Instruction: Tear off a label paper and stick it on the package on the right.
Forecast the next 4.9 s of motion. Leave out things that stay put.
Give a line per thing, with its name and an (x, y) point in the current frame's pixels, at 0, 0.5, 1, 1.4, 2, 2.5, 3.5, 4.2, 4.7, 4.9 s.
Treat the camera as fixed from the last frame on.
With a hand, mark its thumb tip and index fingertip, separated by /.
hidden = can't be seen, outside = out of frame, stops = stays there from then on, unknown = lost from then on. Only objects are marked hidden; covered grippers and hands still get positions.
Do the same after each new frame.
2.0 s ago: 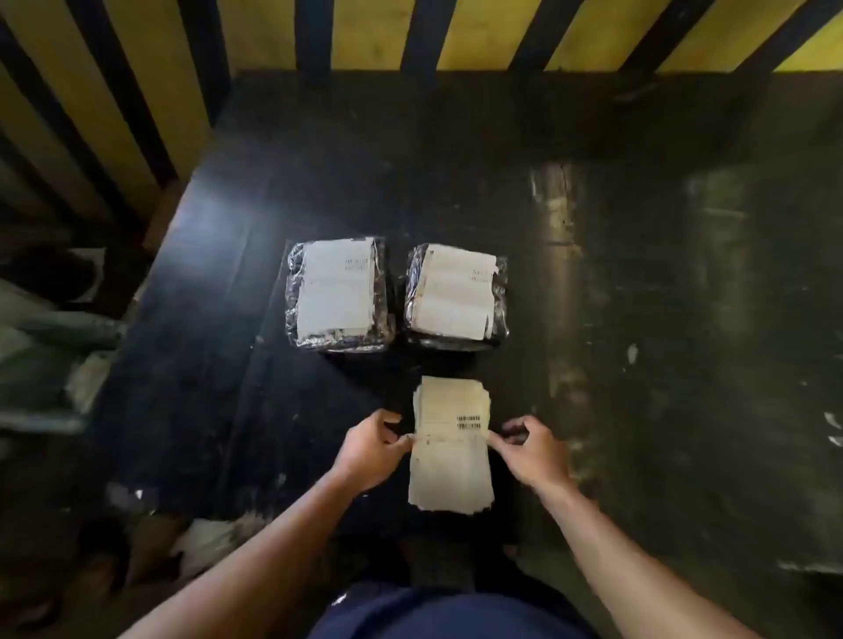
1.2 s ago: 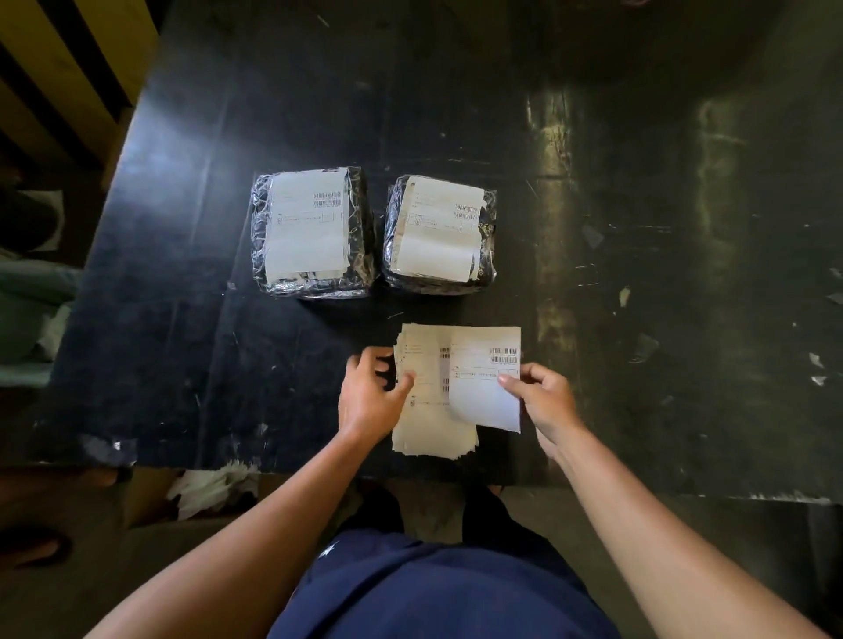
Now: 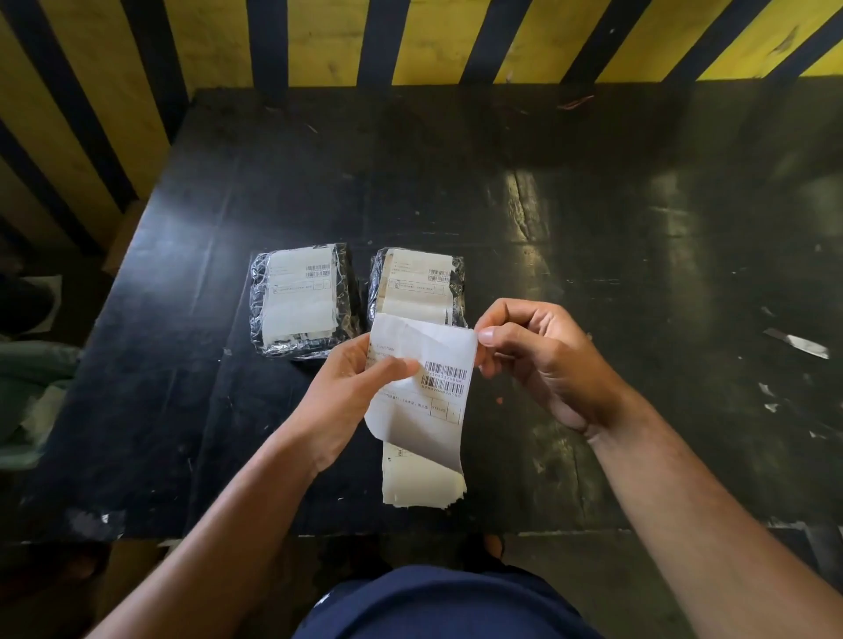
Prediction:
white barcode shipping label: (421, 387) (427, 391) (425, 390) (426, 391) (469, 364) (479, 396) (411, 348) (376, 366) (432, 379) (438, 372)
curled label backing paper: hidden hidden hidden hidden hidden hidden (470, 357) (556, 371) (523, 401) (530, 405)
left hand: (413, 366)/(424, 352) (422, 370)/(433, 354) (421, 366)/(428, 351) (421, 369)/(430, 352) (432, 349)/(413, 317) (451, 355)/(450, 356) (372, 353)/(383, 351) (333, 359)/(341, 356) (389, 363)/(396, 363) (397, 357)/(406, 358)
right hand: (481, 333)/(475, 348) (483, 344)/(484, 353) (489, 340)/(485, 354) (485, 345)/(481, 357) (473, 346)/(479, 352) (454, 347)/(457, 360) (493, 359)/(494, 359) (571, 393)/(576, 397) (538, 404)/(542, 396) (478, 389)/(491, 383)

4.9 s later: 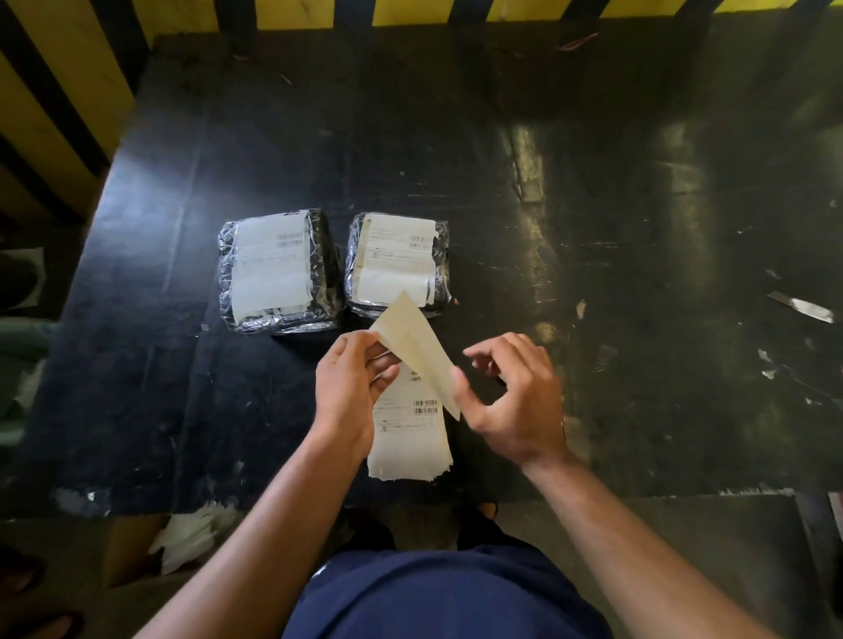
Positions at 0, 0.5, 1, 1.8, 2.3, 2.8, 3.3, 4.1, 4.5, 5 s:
white barcode shipping label: (416, 349) (396, 339) (426, 316) (393, 264) (392, 259) (396, 261) (397, 258) (395, 262) stops
left hand: (373, 334)/(382, 335) (356, 322)/(376, 326) (380, 322)/(387, 325) (367, 251)/(359, 261) (370, 247)/(363, 255) (374, 245)/(340, 228) (370, 251)/(346, 229) (387, 271)/(386, 222) (384, 249)/(377, 208) (379, 277)/(373, 237)
right hand: (458, 367)/(471, 361) (427, 356)/(434, 364) (463, 322)/(466, 324) (430, 266)/(433, 267) (427, 262)/(428, 264) (424, 256)/(454, 255) (425, 254)/(446, 254) (401, 273)/(398, 227) (414, 253)/(421, 208) (428, 266)/(428, 236)

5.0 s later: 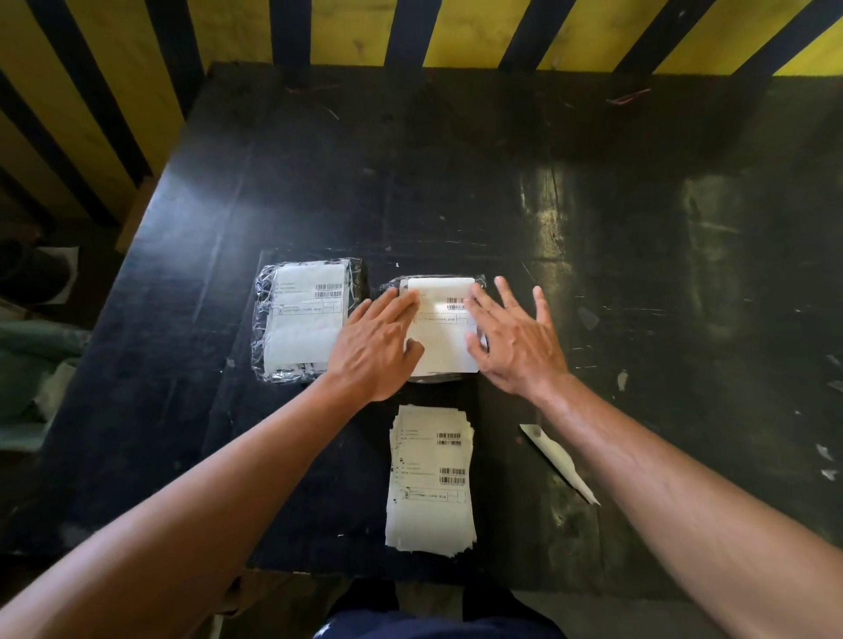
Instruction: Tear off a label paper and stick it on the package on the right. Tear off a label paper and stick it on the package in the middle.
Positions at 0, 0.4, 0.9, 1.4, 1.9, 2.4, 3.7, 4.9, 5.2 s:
white barcode shipping label: (441, 325) (441, 325) (441, 325) (441, 325) (442, 306) (448, 299) (659, 354) (659, 364) (659, 364)
small black plastic-wrapped package: (439, 327) (439, 327) (439, 327) (439, 327) (443, 316) (447, 310) (664, 353) (654, 365) (654, 365)
left hand: (418, 338)/(414, 293) (427, 384)/(428, 326) (413, 425)/(423, 360) (418, 374)/(389, 363) (414, 328)/(408, 343) (421, 310)/(416, 327) (622, 374)/(594, 348) (407, 470)/(400, 460) (411, 493)/(390, 476)
right hand: (471, 331)/(471, 296) (453, 373)/(452, 328) (456, 420)/(451, 357) (489, 351)/(505, 339) (474, 314)/(486, 332) (496, 295)/(467, 324) (681, 382)/(681, 378) (483, 470)/(494, 465) (449, 474)/(471, 474)

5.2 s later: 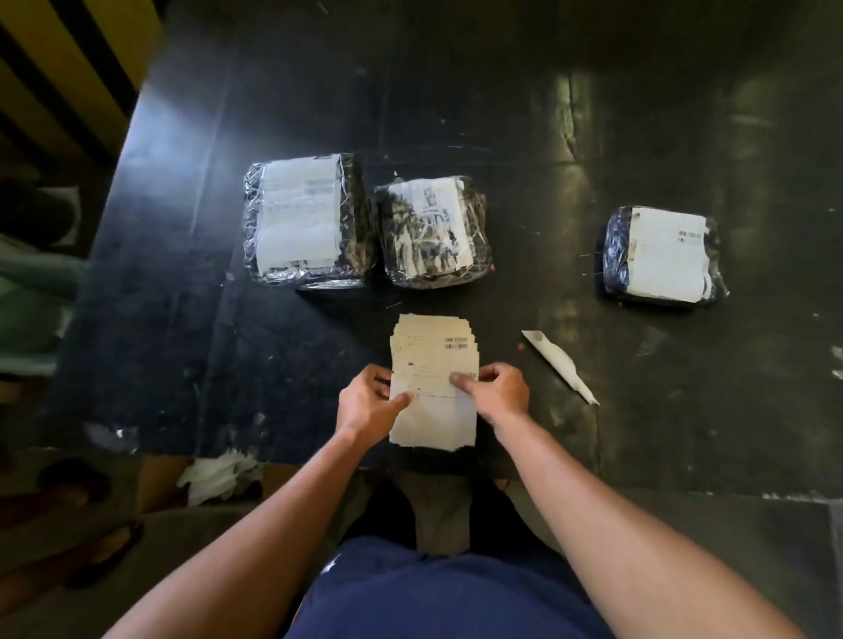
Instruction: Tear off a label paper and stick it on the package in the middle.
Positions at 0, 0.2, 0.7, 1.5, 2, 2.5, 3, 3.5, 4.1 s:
white barcode shipping label: (436, 399) (440, 398) (464, 372) (419, 359) (416, 367) (447, 351) (496, 377) (433, 311) (386, 296)
curled label backing paper: hidden hidden hidden hidden hidden hidden hidden (479, 337) (506, 306)
left hand: (412, 392)/(392, 378) (412, 385)/(390, 372) (400, 351)/(376, 336) (408, 321)/(427, 314) (409, 323)/(428, 319) (419, 312)/(404, 280) (452, 328)/(454, 321) (398, 318)/(411, 321) (323, 307)/(333, 303)
right hand: (450, 375)/(471, 376) (455, 377)/(468, 380) (493, 363)/(493, 362) (492, 303)/(483, 313) (484, 309)/(481, 322) (477, 309)/(482, 320) (457, 322)/(456, 327) (484, 317)/(490, 327) (571, 316)/(568, 314)

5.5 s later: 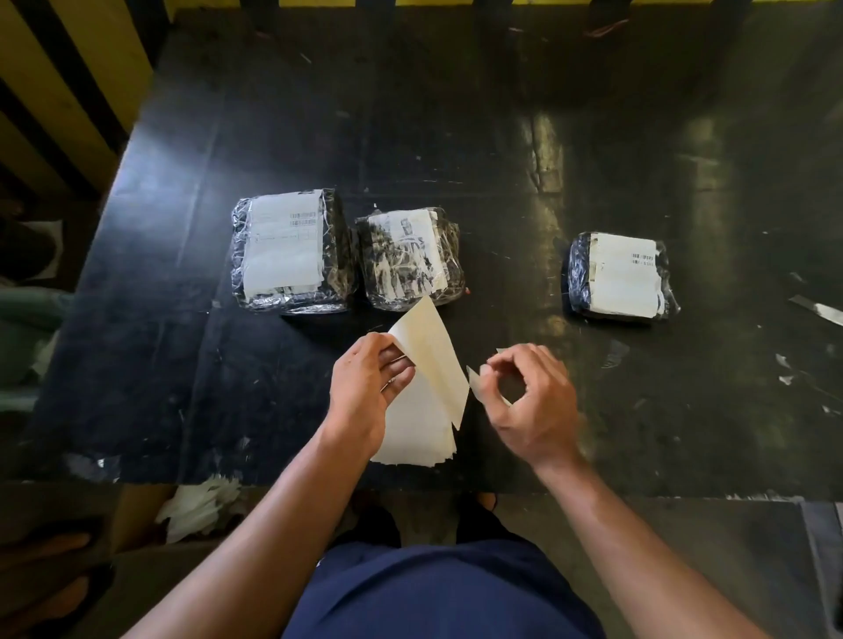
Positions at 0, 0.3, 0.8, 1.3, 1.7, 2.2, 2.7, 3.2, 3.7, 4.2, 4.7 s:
white barcode shipping label: (432, 356) (420, 340) (445, 327) (437, 291) (414, 248) (411, 252) (411, 251) (415, 260) (423, 252) stops
curled label backing paper: (479, 386) (496, 393) stops
left hand: (389, 339)/(399, 340) (388, 337)/(401, 337) (384, 318)/(382, 316) (405, 283)/(403, 290) (386, 237)/(384, 244) (385, 249)/(379, 252) (390, 262)/(365, 238) (392, 266)/(365, 233) (420, 284)/(415, 244) (416, 290)/(411, 244) (416, 290)/(410, 243)
right hand: (488, 366)/(496, 371) (428, 373)/(442, 374) (475, 329)/(480, 330) (470, 285)/(472, 293) (439, 241)/(442, 244) (438, 245)/(438, 244) (431, 243)/(460, 236) (442, 256)/(464, 259) (431, 274)/(432, 247) (432, 240)/(440, 208) (450, 275)/(448, 242)

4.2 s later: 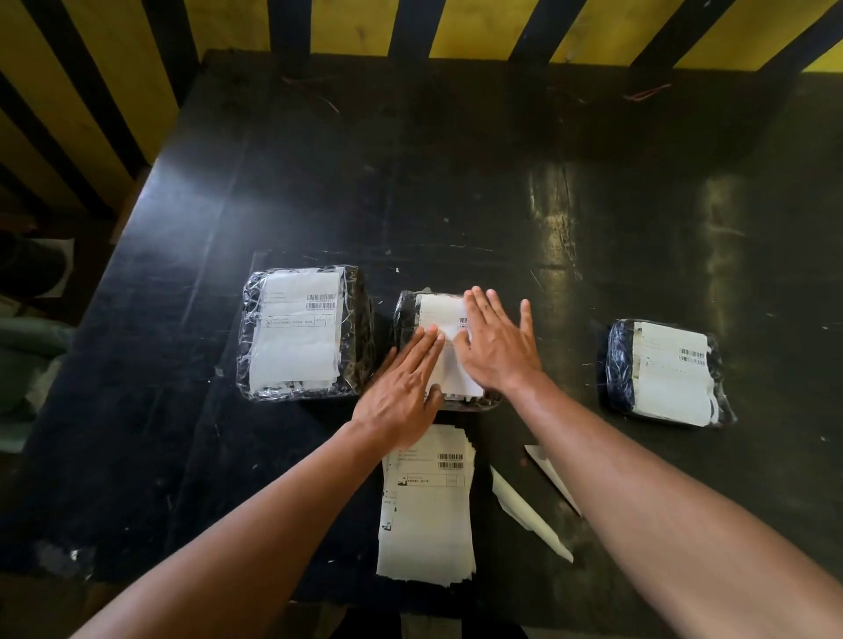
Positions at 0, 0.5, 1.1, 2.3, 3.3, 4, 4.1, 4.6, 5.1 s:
white barcode shipping label: (448, 345) (448, 345) (448, 345) (448, 345) (448, 345) (448, 345) (448, 345) (448, 345) (460, 324)
black plastic-wrapped package with label scraps: (448, 349) (448, 349) (448, 349) (448, 349) (448, 349) (448, 349) (448, 349) (448, 349) (462, 336)
left hand: (439, 383)/(437, 330) (440, 383)/(436, 329) (434, 384)/(436, 331) (448, 425)/(446, 363) (436, 369)/(428, 325) (469, 335)/(473, 290) (472, 333)/(473, 291) (432, 377)/(390, 345) (434, 350)/(413, 345)
right hand: (460, 327)/(470, 289) (479, 371)/(477, 328) (490, 417)/(491, 365) (466, 420)/(462, 360) (466, 419)/(464, 353) (465, 420)/(464, 355) (463, 419)/(464, 352) (491, 378)/(513, 354) (503, 337)/(507, 353)

